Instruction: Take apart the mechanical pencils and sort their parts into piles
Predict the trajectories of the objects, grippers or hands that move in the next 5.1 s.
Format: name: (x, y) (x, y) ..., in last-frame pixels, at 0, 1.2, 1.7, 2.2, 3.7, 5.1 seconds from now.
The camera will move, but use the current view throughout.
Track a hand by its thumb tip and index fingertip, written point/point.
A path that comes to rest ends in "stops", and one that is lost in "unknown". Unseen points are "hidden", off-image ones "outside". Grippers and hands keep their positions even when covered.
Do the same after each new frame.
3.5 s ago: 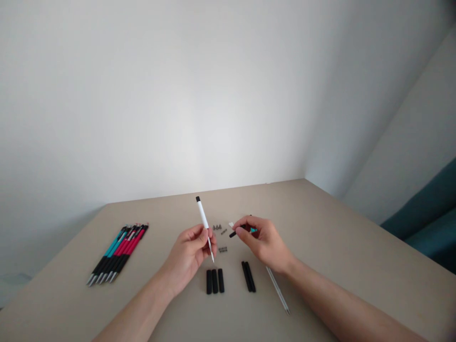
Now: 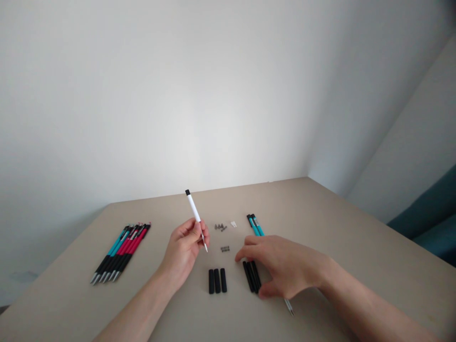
small metal spring: (224, 229) (224, 229) (224, 229) (224, 229) (224, 229) (230, 245)
right hand: (264, 297)/(237, 264) (261, 298)/(246, 277) (266, 300)/(245, 277) (262, 299)/(245, 281) (235, 257)/(224, 241) (245, 245)/(232, 250)

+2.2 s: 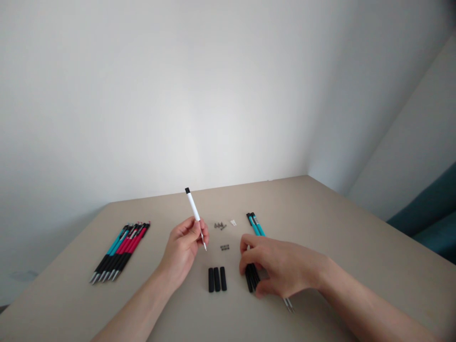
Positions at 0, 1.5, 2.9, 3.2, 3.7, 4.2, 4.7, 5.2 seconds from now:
small metal spring: (224, 227) (223, 228) (229, 243) (227, 245) stops
right hand: (261, 298)/(244, 279) (235, 256)/(224, 240) (244, 244)/(231, 249) (244, 247)/(233, 255) (242, 245)/(227, 250) (242, 245)/(224, 245) (247, 245)/(226, 241) (272, 300)/(234, 251)

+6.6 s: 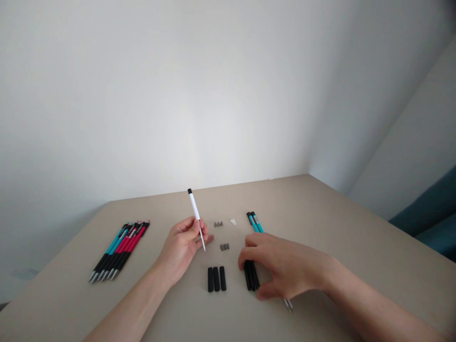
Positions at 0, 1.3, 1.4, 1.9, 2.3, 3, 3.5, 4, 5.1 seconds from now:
white pen barrel with black top: (194, 204) (236, 233) (240, 229) (245, 217) (245, 223) (244, 223) (233, 235) (236, 241) (225, 227)
thin white refill: (202, 237) (218, 244) (221, 243) (221, 247) (215, 251) (216, 252) (217, 251) (218, 261) (273, 260)
left hand: (204, 223)/(203, 229) (222, 244)/(222, 258) (223, 245)/(223, 259) (227, 246)/(231, 255) (224, 243)/(223, 255) (225, 243)/(225, 253) (224, 236)/(227, 245) (225, 245)/(224, 250) (219, 236)/(222, 236)
right hand: (263, 299)/(243, 272) (233, 242)/(229, 237) (233, 238)/(229, 237) (242, 215)/(241, 226) (246, 218)/(243, 223) (245, 217)/(238, 221) (229, 234)/(232, 247) (235, 243)/(225, 226) (260, 233)/(264, 239)

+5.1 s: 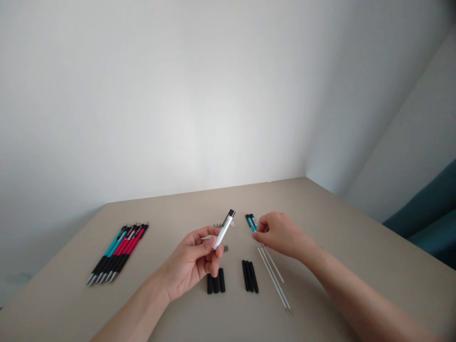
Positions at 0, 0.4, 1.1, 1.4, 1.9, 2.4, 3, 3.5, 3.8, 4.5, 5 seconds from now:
white pen barrel with black top: (224, 229) (223, 230) (224, 230) (224, 230) (224, 230) (224, 231) (230, 238) (234, 232) (241, 223) (261, 221) (247, 240)
thin white refill: (271, 261) (276, 268) (279, 275) (278, 279) (277, 279) (277, 278) (278, 282) stops
left hand: (218, 238)/(221, 238) (217, 239)/(219, 238) (218, 238)/(221, 238) (218, 239)/(220, 238) (218, 238)/(220, 238) (218, 239)/(220, 239) (223, 244)/(225, 246) (223, 243)/(225, 251) (222, 240)/(223, 243) (220, 237)/(223, 236) (229, 245)/(229, 247)
right hand: (259, 235)/(262, 241) (268, 242)/(271, 252) (276, 253)/(276, 264) (269, 251)/(276, 265) (268, 257)/(277, 269) (271, 257)/(279, 268) (235, 226)/(243, 244) (237, 226)/(243, 240) (243, 217)/(248, 233) (252, 219)/(253, 229) (230, 242)/(230, 248)

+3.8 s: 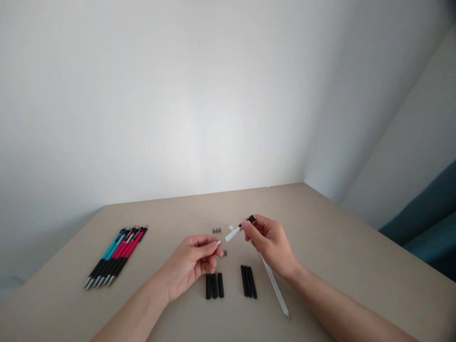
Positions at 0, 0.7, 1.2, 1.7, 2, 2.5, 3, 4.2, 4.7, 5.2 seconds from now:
white pen barrel with black top: (240, 228) (260, 228) (249, 243) (246, 245) (245, 235) (241, 226) (240, 227) (238, 230) (257, 211) (268, 228)
small white plastic piece: (219, 243) (219, 242) (226, 247) (228, 247) (230, 233) (235, 227) stops
left hand: (221, 245)/(222, 248) (219, 242)/(222, 241) (228, 250)/(228, 252) (228, 251)/(230, 248) (223, 242)/(224, 238) (213, 234)/(213, 232) (211, 233)/(210, 232) (207, 233)/(206, 233) stops
right hand: (242, 223)/(247, 238) (251, 224)/(252, 234) (229, 247)/(229, 252) (227, 253)/(221, 247) (232, 238)/(227, 232) (240, 226)/(237, 223) (240, 228)/(237, 227) (245, 231)/(239, 235) (252, 210)/(252, 216) (264, 218)/(263, 216)

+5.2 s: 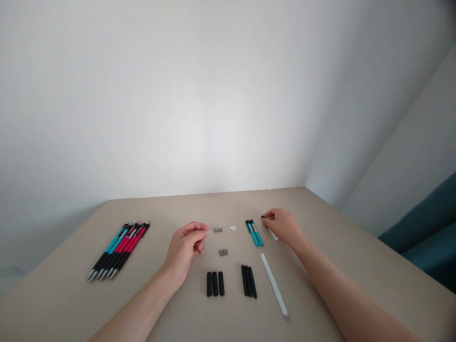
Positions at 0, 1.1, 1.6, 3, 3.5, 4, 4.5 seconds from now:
white pen barrel with black top: (271, 229) (263, 233) (262, 233) (272, 226) (272, 226) (272, 226) hidden
red pen with black grip: (132, 248) (132, 248) (132, 248) (134, 255) (215, 246) (230, 248) (227, 228)
left hand: (208, 232)/(208, 232) (208, 232)/(208, 231) (207, 232)/(207, 232) (164, 233)/(166, 224) (222, 245)/(237, 232) (230, 251)/(236, 233) (217, 231)/(217, 227)
right hand: (265, 219)/(264, 218) (261, 222)/(258, 224) (260, 222)/(257, 225) (262, 214)/(259, 220) (237, 238)/(237, 239) (240, 235)/(244, 250) (251, 218)/(254, 237)

